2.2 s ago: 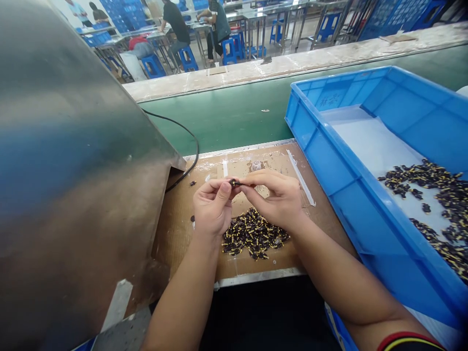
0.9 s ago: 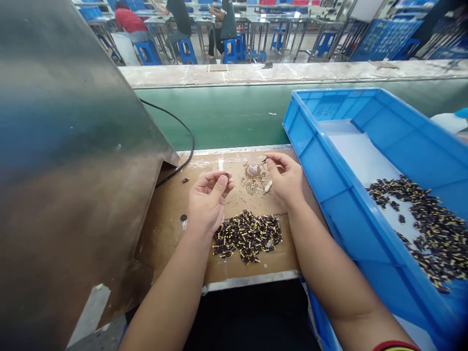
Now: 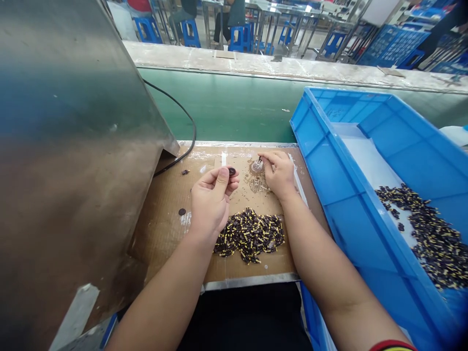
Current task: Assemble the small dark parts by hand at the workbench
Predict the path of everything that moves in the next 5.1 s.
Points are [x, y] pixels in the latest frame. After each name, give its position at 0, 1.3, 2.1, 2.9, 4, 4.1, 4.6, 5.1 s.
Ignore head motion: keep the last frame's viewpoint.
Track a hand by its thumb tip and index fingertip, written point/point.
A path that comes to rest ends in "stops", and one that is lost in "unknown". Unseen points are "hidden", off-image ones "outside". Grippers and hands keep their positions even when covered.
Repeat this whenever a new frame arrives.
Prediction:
small dark round disc: [232, 172] [226, 168] [227, 167] [231, 175] [236, 178] [237, 179] [240, 178] [243, 178]
small black and yellow part: [260, 158] [264, 152] [261, 177] [255, 184] [243, 180] stops
left hand: [230, 168]/[231, 170] [226, 167]/[224, 168] [229, 170]/[227, 169] [229, 178]/[228, 177] [236, 179]/[233, 176] [236, 179]/[233, 176] [239, 181]/[235, 179] [245, 183]/[240, 179]
right hand: [264, 157]/[257, 155] [273, 153]/[265, 149] [267, 170]/[262, 168] [259, 183]/[256, 176] [249, 191]/[247, 181] [249, 191]/[247, 180] stops

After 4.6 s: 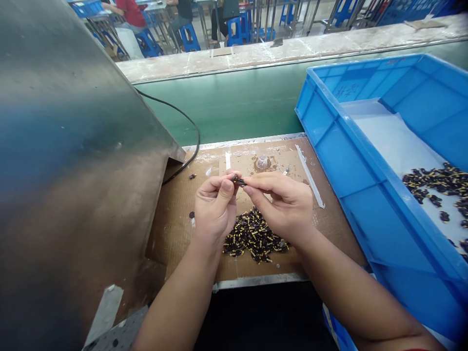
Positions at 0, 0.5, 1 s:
left hand: [234, 184]/[231, 181] [241, 184]/[236, 181] [240, 186]/[240, 168]

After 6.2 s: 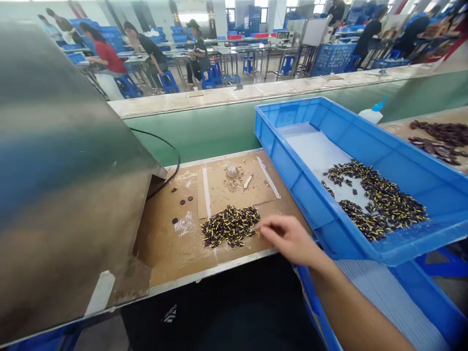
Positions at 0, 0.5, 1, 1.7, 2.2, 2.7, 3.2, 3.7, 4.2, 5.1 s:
small black and yellow part: hidden hidden [231, 194] [239, 155] [231, 162] [229, 163] [229, 163] [229, 164] [229, 158] [223, 174]
right hand: [263, 232]/[257, 234] [233, 204]/[227, 206] [235, 192]/[230, 192] [239, 158]/[238, 154] [234, 161]/[231, 160] [231, 162]/[227, 162] [231, 163]/[227, 162] [231, 163]/[228, 163] [234, 157]/[231, 156] [224, 168]/[227, 171]

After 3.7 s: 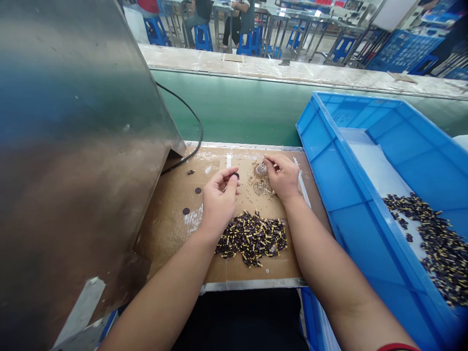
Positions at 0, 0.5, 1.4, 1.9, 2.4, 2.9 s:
small dark round disc: [235, 175] [238, 174] [247, 179] [241, 175] stops
small black and yellow part: [264, 160] [270, 155] [263, 178] [261, 180] [247, 180] [248, 179]
left hand: [238, 176]/[238, 169] [242, 178]/[238, 168] [251, 181]/[248, 178] [241, 177]/[239, 176] [238, 178]/[235, 176] [243, 181]/[238, 178]
right hand: [267, 160]/[262, 158] [277, 156]/[273, 152] [269, 173]/[268, 175] [267, 178]/[265, 177] [253, 191]/[250, 177] [253, 190]/[249, 178]

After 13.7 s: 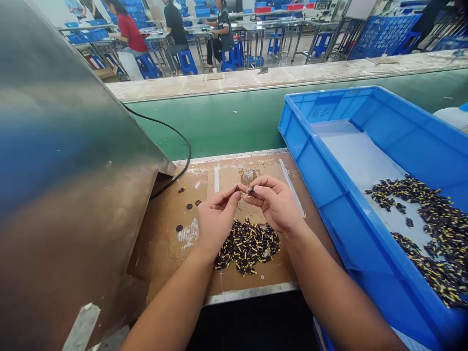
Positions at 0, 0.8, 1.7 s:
small dark round disc: [238, 190] [223, 189] [228, 188]
small black and yellow part: [251, 191] [232, 195] [243, 186]
left hand: [240, 195]/[238, 187] [222, 191]/[222, 189] [229, 192]/[227, 188]
right hand: [252, 188]/[254, 189] [238, 203]/[234, 195] [246, 189]/[246, 184]

